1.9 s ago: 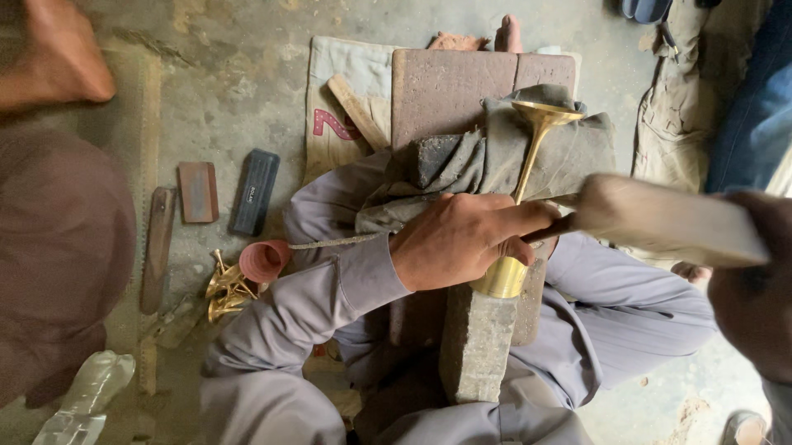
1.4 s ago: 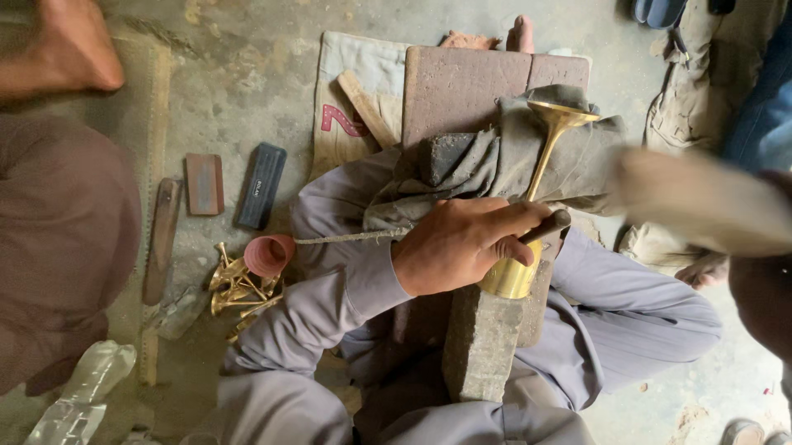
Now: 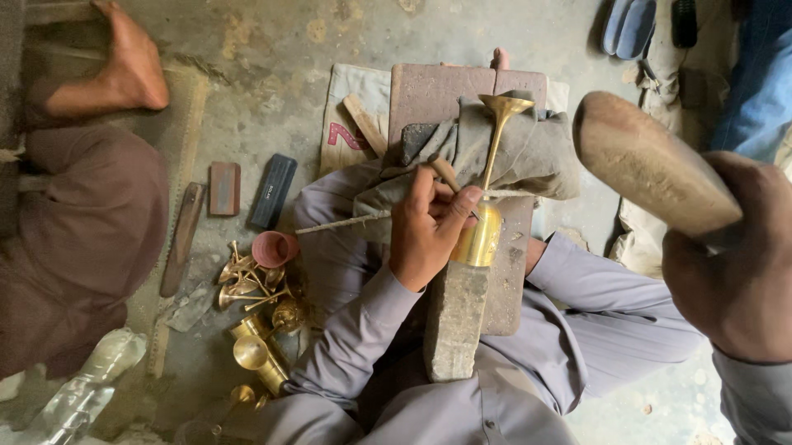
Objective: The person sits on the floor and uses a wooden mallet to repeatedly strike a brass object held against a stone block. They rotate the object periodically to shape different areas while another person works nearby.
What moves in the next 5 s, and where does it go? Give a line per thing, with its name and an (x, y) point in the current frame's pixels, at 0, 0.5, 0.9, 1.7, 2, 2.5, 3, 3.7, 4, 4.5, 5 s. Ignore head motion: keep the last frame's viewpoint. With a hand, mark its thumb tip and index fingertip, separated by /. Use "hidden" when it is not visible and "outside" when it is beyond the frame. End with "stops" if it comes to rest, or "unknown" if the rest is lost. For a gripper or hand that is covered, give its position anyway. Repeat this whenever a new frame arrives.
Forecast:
wooden mallet: (662, 171) (541, 102) (529, 120) (586, 85) (578, 147) (594, 148) (631, 161) (691, 248) (689, 244) (682, 217) (695, 236)
small metal chisel: (449, 178) (452, 181) (456, 185) (468, 187) (474, 194) (484, 198) (502, 202) (506, 153) (536, 180) (552, 200) (547, 199)
long-stemmed brass goblet: (485, 192) (486, 198) (484, 198) (485, 190) (488, 194) (488, 196) (489, 182) (496, 192) (487, 184) (486, 181) (492, 177)
left hand: (475, 191)/(454, 191) (479, 194)/(460, 201) (480, 198)/(459, 194) (492, 202)/(467, 201) (495, 204)/(466, 202) (504, 213)/(477, 201) (515, 220)/(493, 202) (519, 185)/(497, 161) (531, 212)/(537, 165) (524, 218)/(542, 192) (528, 214)/(538, 189)
right hand: (689, 214)/(705, 170) (609, 94)/(603, 76) (603, 85)/(598, 81) (652, 127)/(632, 102) (676, 141)/(645, 96) (674, 161)/(666, 121) (696, 196)/(696, 149) (673, 303)/(672, 284) (678, 306)/(680, 308) (637, 264)/(653, 241) (654, 267)/(659, 249)

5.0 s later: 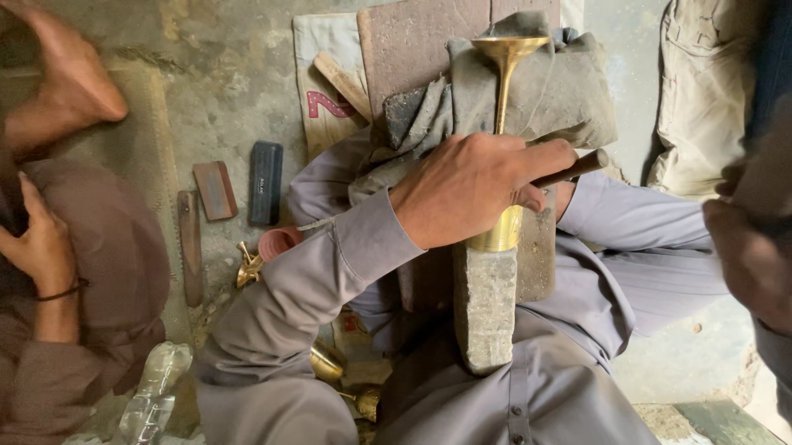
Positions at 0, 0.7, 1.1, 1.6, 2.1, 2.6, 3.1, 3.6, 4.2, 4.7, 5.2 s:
wooden mallet: (767, 173) (755, 149) (681, 127) (626, 191) (686, 199) (714, 55) (678, 40) (627, 68) outside (602, 102) (606, 129)
small metal chisel: (572, 169) (527, 171) (507, 177) (455, 187) (466, 141) (501, 133) (497, 144) (503, 151) (495, 155) (488, 163) (477, 160)
long-stemmed brass goblet: (499, 148) (497, 144) (493, 148) (489, 156) (501, 163) (512, 172) (512, 172) (511, 176) (511, 167) (509, 152) (499, 97)
left hand: (549, 189)/(559, 158) (523, 206)/(528, 153) (509, 208)/(508, 163) (479, 201)/(465, 186) (495, 165)/(475, 137) (529, 159)/(493, 135) (520, 170)/(491, 145) (524, 173)/(489, 148) (524, 179)/(488, 163) (520, 175)/(482, 166) (504, 182)/(478, 167)
right hand: (710, 215)/(718, 195) (714, 198)/(708, 164) (717, 181)/(703, 135) (736, 206)/(720, 150) (652, 254)/(677, 228) outside outside (761, 52)/(752, 4) (747, 45)/outside (732, 74)/(711, 35) (777, 99)/(749, 27)

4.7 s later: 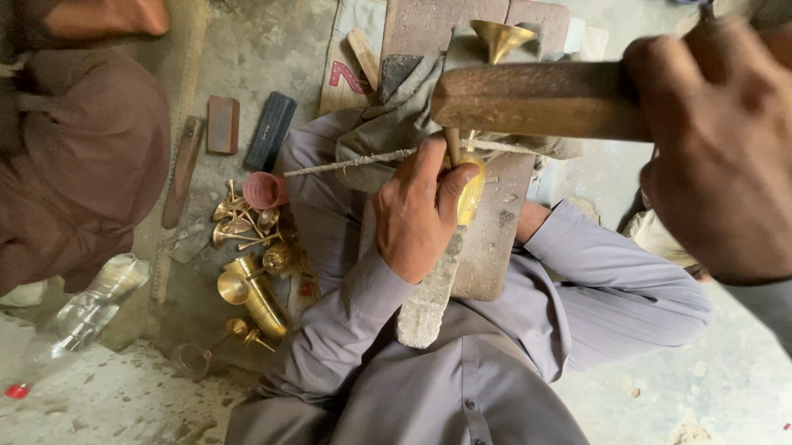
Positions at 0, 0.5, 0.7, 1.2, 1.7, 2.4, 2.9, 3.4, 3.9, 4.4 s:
wooden mallet: (551, 101) (548, 123) (557, 129) (591, 200) (703, 147) (617, 93) (640, 124) (643, 140) (640, 170) (646, 202)
small metal chisel: (453, 148) (443, 144) (439, 142) (430, 137) (499, 100) (528, 124) (536, 136) (537, 148) (532, 172) (534, 178)
long-stemmed brass goblet: (473, 142) (474, 92) (468, 92) (463, 122) (491, 126) (515, 140) (522, 149) (525, 154) (523, 143) (512, 145)
left hand: (477, 164)/(448, 153) (466, 171)/(444, 152) (460, 174)/(442, 149) (454, 138)/(440, 141) (512, 138)/(492, 101) (539, 154)/(523, 111) (545, 168)/(523, 130) (543, 179)/(528, 141) (536, 196)/(534, 160) (523, 198)/(538, 166)
right hand: (661, 96)/(639, 50) (691, 121)/(661, 40) (700, 152)/(675, 68) (694, 230)/(696, 171) (695, 189)/(703, 144) (682, 116)/(694, 72) (678, 152)/(682, 110) (689, 177)/(691, 141) (684, 198)/(698, 162) (671, 242)/(699, 203)

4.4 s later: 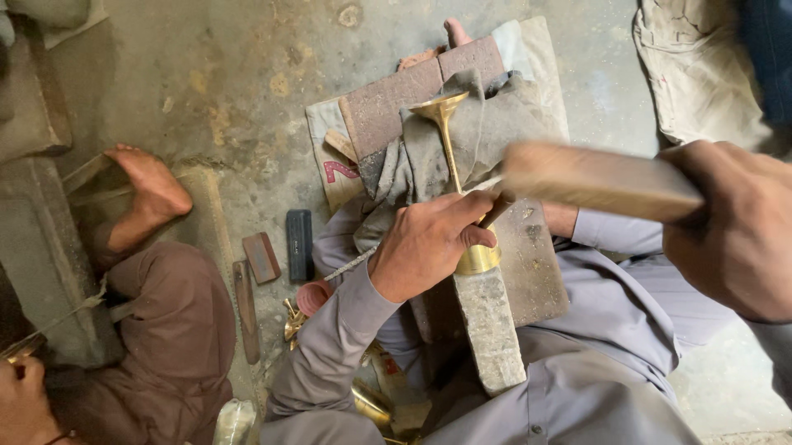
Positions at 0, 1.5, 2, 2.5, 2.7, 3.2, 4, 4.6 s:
wooden mallet: (613, 183) (613, 229) (701, 185) (513, 155) (477, 115) (458, 113) (489, 157) (605, 192)
small metal chisel: (494, 211) (421, 222) (425, 199) (449, 210) (438, 205) (434, 210) (448, 222) (409, 205)
long-stemmed brass goblet: (460, 193) (445, 194) (454, 186) (461, 199) (459, 191) (457, 190) (452, 173) (451, 171)
left hand: (494, 231)/(491, 201) (444, 230)/(435, 222) (453, 208)/(433, 201) (470, 216)/(448, 203) (466, 222)/(442, 209) (462, 221)/(442, 215) (471, 222)/(447, 219) (438, 204)/(424, 207)
right hand: (657, 210)/(660, 165) (674, 256)/(675, 220) (661, 249)/(695, 218) (620, 126)/(601, 112) (591, 108)/(559, 84) (580, 118)/(533, 99) (598, 119)/(538, 91) (717, 179)/(696, 138)

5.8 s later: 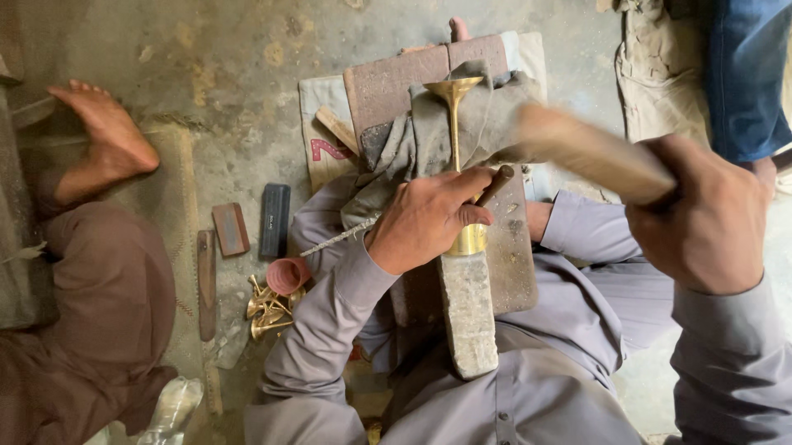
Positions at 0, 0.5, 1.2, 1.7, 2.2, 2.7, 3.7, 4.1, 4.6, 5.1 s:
wooden mallet: (603, 157) (618, 183) (588, 237) (578, 244) (632, 245) (671, 225) (557, 183) (609, 229) (695, 215) (667, 183)
small metal chisel: (493, 189) (489, 197) (476, 217) (471, 225) (398, 201) (448, 210) (468, 213) (524, 208) (523, 202) (515, 205)
left hand: (494, 215)/(484, 178) (485, 221)/(491, 183) (478, 234)/(485, 203) (474, 242)/(485, 207) (424, 209)/(413, 201) (472, 222)/(449, 197) (492, 226)/(467, 209) (512, 232)/(529, 196) (508, 227)/(521, 191) (496, 227)/(510, 194)
right hand: (624, 177)/(636, 152) (626, 220)/(644, 191) (632, 281)/(634, 245) (628, 288)/(634, 244) (639, 276)/(670, 261) (665, 282)/(702, 240) (654, 200)/(641, 166) (646, 259)/(650, 228) (638, 268)/(670, 236) (629, 229)/(658, 199)

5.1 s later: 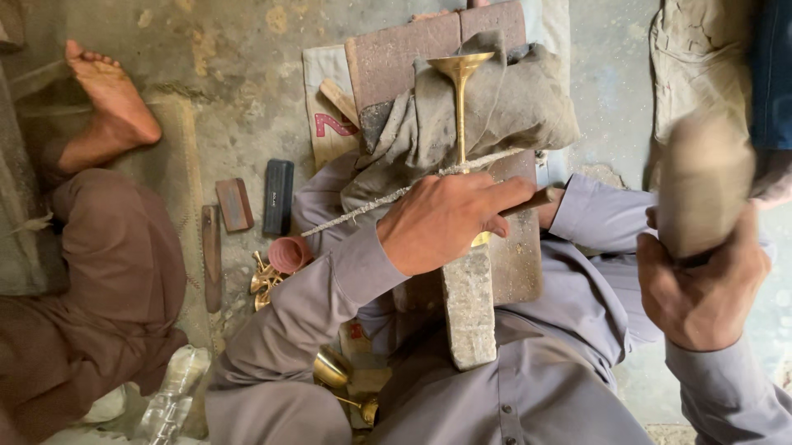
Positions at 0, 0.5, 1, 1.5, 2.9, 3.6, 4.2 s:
wooden mallet: (703, 188) (650, 132) (647, 167) (631, 132) (445, 158) (544, 159) outside
small metal chisel: (530, 203) (483, 194) (462, 194) (482, 196) (425, 202) (450, 200) (511, 180)
long-stemmed brass goblet: (463, 158) (451, 156) (438, 153) (448, 151) (439, 151) (440, 144) (454, 152)
left hand: (507, 225)/(525, 191) (489, 221)/(482, 181) (470, 218)/(470, 174) (483, 221)/(487, 185) (440, 208)/(431, 203) (466, 214)/(449, 198) (503, 206)/(500, 174)
right hand: (654, 236)/(691, 204) (661, 190)/(684, 131) (678, 196)/(682, 150) (661, 188)/(649, 137) (519, 127)/(486, 101) (652, 163)/(614, 102) (726, 197)/(754, 165)

